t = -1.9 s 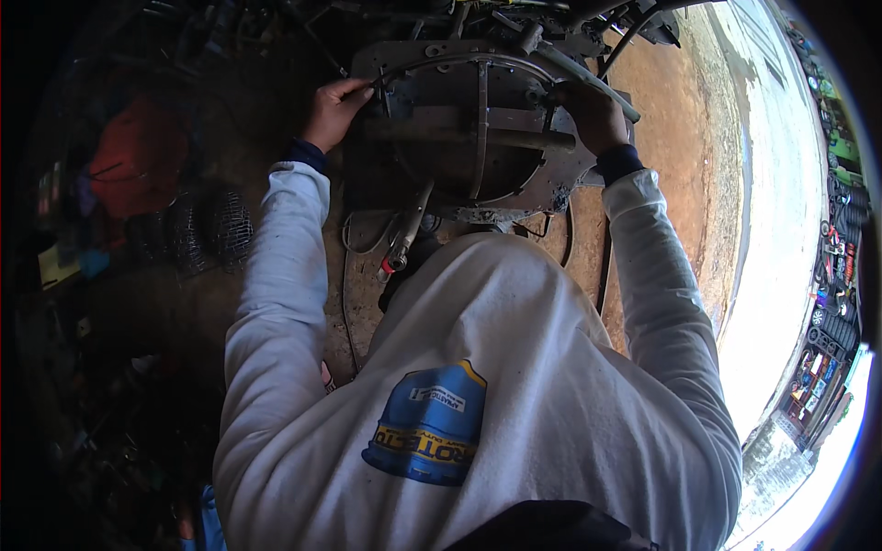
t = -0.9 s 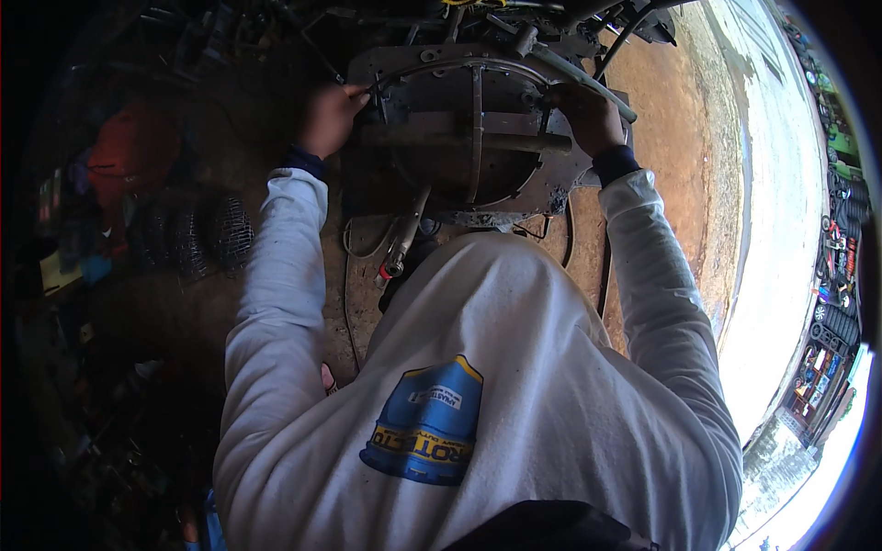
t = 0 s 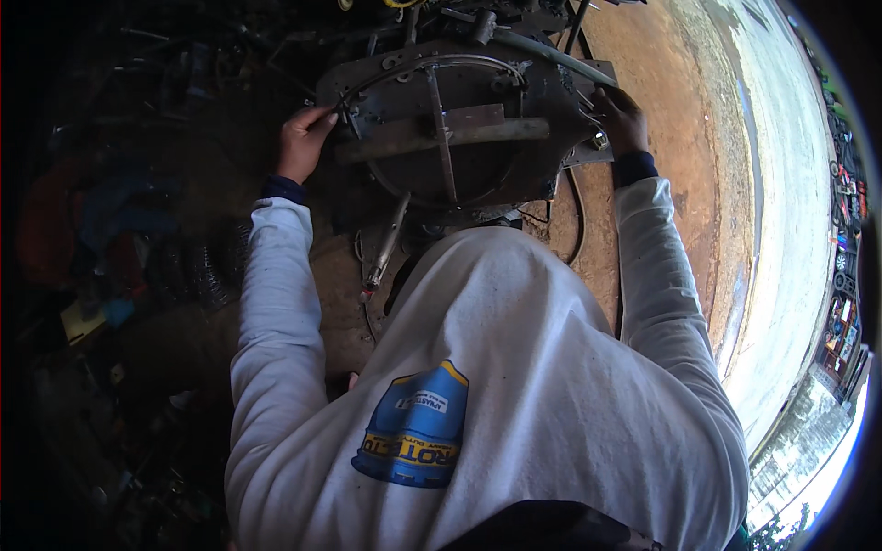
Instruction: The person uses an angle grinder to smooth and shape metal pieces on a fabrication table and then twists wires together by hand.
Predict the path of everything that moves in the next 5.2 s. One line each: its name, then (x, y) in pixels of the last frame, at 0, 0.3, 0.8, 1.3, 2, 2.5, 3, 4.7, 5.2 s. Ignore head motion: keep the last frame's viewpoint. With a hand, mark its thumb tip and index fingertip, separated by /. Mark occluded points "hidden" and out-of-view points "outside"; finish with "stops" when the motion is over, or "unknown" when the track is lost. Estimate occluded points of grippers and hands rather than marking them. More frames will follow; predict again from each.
curved metal rod: (425, 61) (424, 61) (420, 63) (410, 25) (691, 263) (688, 263) (682, 266) (537, 106) (537, 104)
orange angle grinder: hidden hidden hidden hidden hidden (611, 153) (611, 153) (524, 125) (543, 132)
left hand: (331, 117)/(332, 108) (335, 116)/(336, 107) (338, 116)/(339, 105) (310, 85)/(310, 74) (629, 201)/(631, 177) (644, 250)/(641, 223) (616, 268)/(610, 255) (536, 120)/(536, 120) (541, 123)/(538, 126)
right hand: (598, 90)/(594, 86) (578, 84)/(577, 75) (509, 73)/(503, 60) (541, 56)/(543, 43) (628, 217)/(635, 197) (647, 263)/(639, 250) (670, 235)/(666, 197) (522, 174)/(528, 176) (546, 186)/(551, 184)

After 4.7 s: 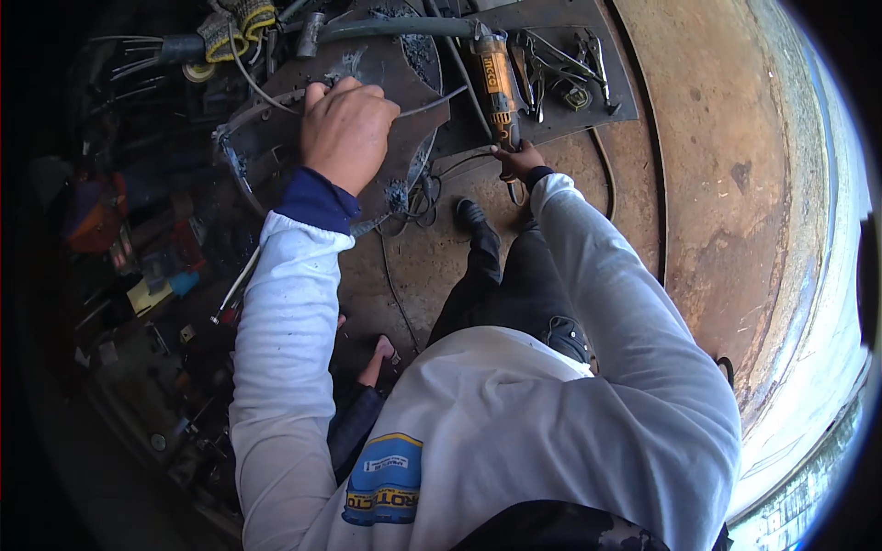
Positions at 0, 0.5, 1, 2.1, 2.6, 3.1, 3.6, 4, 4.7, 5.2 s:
curved metal rod: (331, 118) (329, 117) (369, 105) (363, 96) (356, 99) (356, 99) (356, 99) (369, 97) (392, 119) (399, 120)
orange angle grinder: (498, 88) (510, 96) (588, 152) (595, 173) (543, 204) (615, 209) (649, 223) (664, 224) (662, 225) (588, 219)
left hand: (383, 115)/(391, 112) (391, 117)/(398, 117) (383, 101)/(396, 99) (425, 122)/(416, 93) (558, 277)/(564, 225) (624, 286)/(624, 234) (643, 272)/(647, 210) (406, 90)/(412, 74) (391, 96)/(399, 78) (406, 113)/(413, 100)
right hand: (491, 148)/(513, 147) (514, 162)/(529, 157) (583, 243)/(591, 230) (552, 287)/(568, 265) (512, 313)/(529, 270) (548, 301)/(557, 285) (618, 230)/(640, 191) (638, 225)/(658, 198) (637, 230)/(657, 205) (557, 229)/(588, 196)

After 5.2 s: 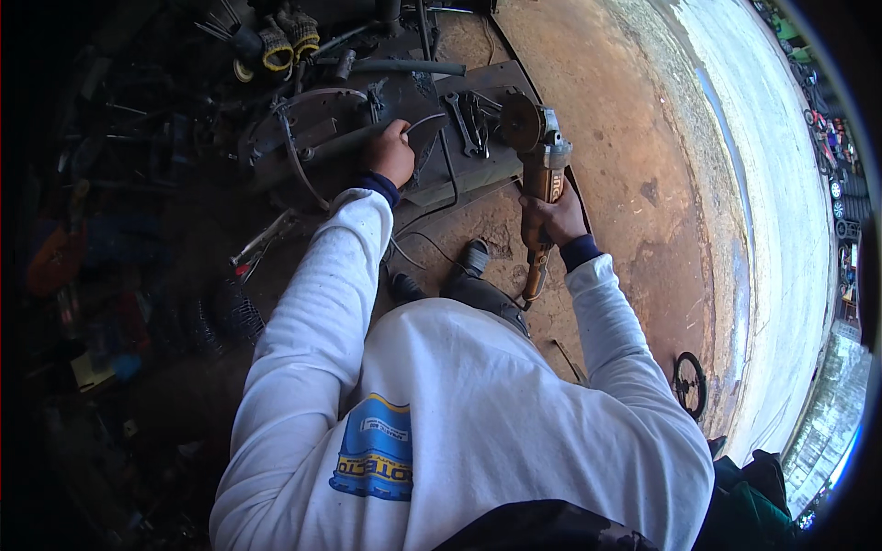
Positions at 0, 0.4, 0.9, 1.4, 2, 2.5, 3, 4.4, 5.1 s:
orange angle grinder: (544, 182) (528, 190) (511, 187) (507, 188) (507, 187) (507, 182) (512, 203) (505, 191) (506, 184)
right hand: (524, 198)/(539, 178) (507, 208)/(526, 187) (494, 203)/(515, 184) (488, 205)/(513, 185) (489, 203)/(513, 184) (488, 199)/(513, 181) (493, 217)/(516, 198) (489, 208)/(514, 188) (485, 200)/(508, 183)

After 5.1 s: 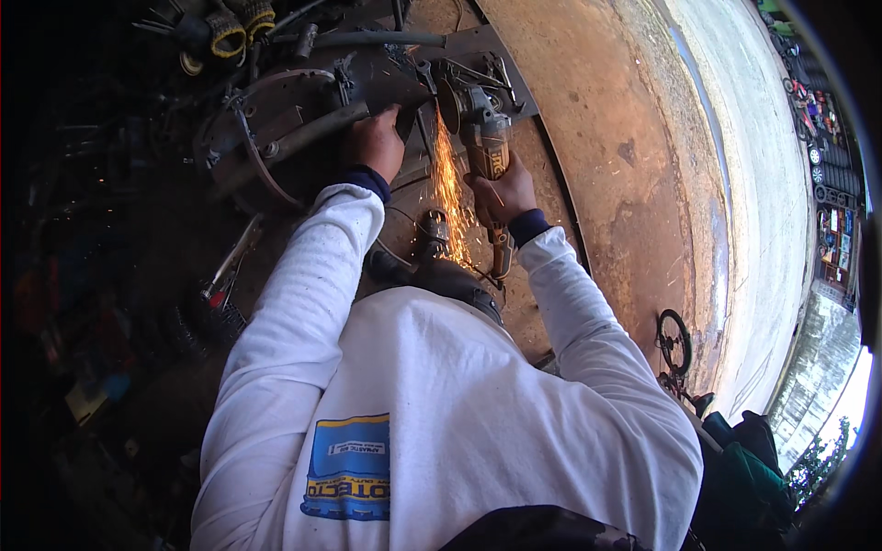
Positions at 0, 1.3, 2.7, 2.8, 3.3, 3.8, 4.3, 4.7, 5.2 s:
curved metal rod: (405, 110) (404, 110) (405, 109) (403, 108) (404, 108) (417, 112) (473, 185) (468, 198) (448, 172)
orange angle grinder: (491, 160) (489, 160) (491, 153) (490, 151) (487, 162) (521, 171) (544, 159) (536, 155) (489, 154)
left hand: (391, 120)/(396, 109) (388, 124)/(396, 108) (388, 123)/(396, 108) (388, 123)/(395, 108) (388, 123)/(396, 108) (411, 129)/(420, 114) (503, 216)/(476, 186) (491, 212)/(468, 185) (457, 201)/(453, 180)
right hand: (470, 178)/(492, 157) (472, 179)/(492, 158) (471, 173)/(492, 153) (470, 174)/(492, 152) (469, 178)/(490, 158) (500, 183)/(516, 170) (542, 147)/(540, 143) (535, 150)/(531, 147) (483, 153)/(487, 148)

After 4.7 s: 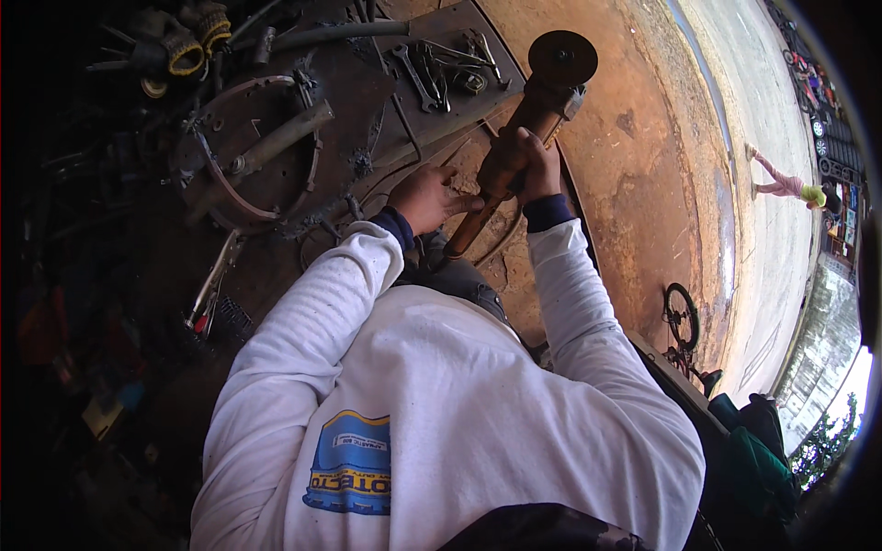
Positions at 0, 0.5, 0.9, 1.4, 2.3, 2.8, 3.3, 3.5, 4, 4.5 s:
curved metal rod: (452, 189) (428, 164) (385, 161) (384, 158) (382, 160) (358, 104) (188, 111) (163, 112) (199, 102) (205, 100)
orange angle grinder: (524, 138) (478, 135) (431, 120) (426, 126) (419, 114) (402, 140) stops
left hand: (477, 203)/(453, 174) (438, 194)/(434, 172) (406, 190)/(400, 170) (396, 188)/(392, 172) (399, 182)/(396, 164) (387, 149)/(398, 91) (175, 173)/(167, 157) (144, 155)/(140, 141) (178, 136)/(178, 122) (185, 135)/(184, 121)
right hand: (521, 133)/(517, 129) (470, 136)/(475, 129) (414, 115)/(426, 109) (395, 105)/(400, 100) (405, 107)/(420, 98) (442, 179)/(445, 144) (274, 76)/(251, 74) (205, 76)/(196, 72) (226, 61)/(209, 64) (235, 60)/(217, 65)

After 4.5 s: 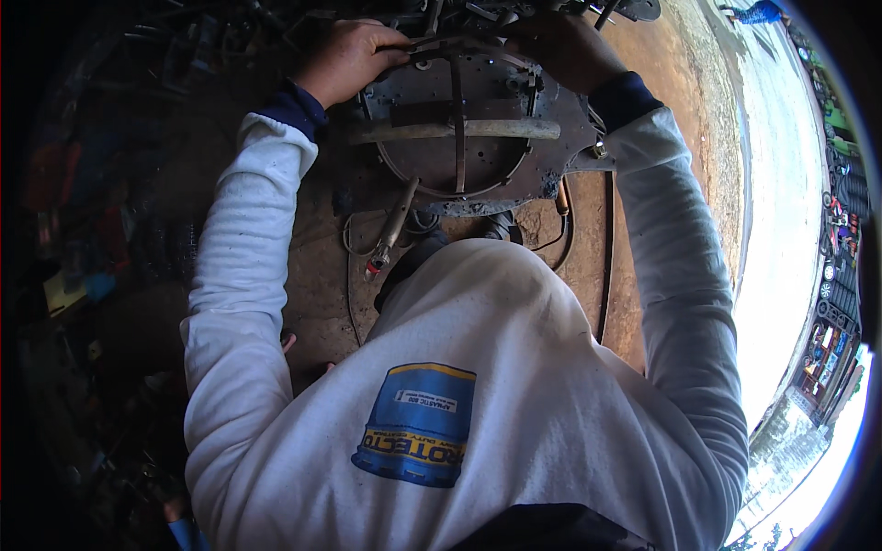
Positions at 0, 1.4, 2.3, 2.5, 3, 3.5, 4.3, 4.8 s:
right hand: (518, 35)/(494, 22) (515, 60)/(510, 48) (541, 49)/(534, 47) (543, 48)/(536, 42) (539, 50)/(530, 45) (542, 53)/(532, 48) (538, 52)/(535, 44) (464, 25)/(455, 51)

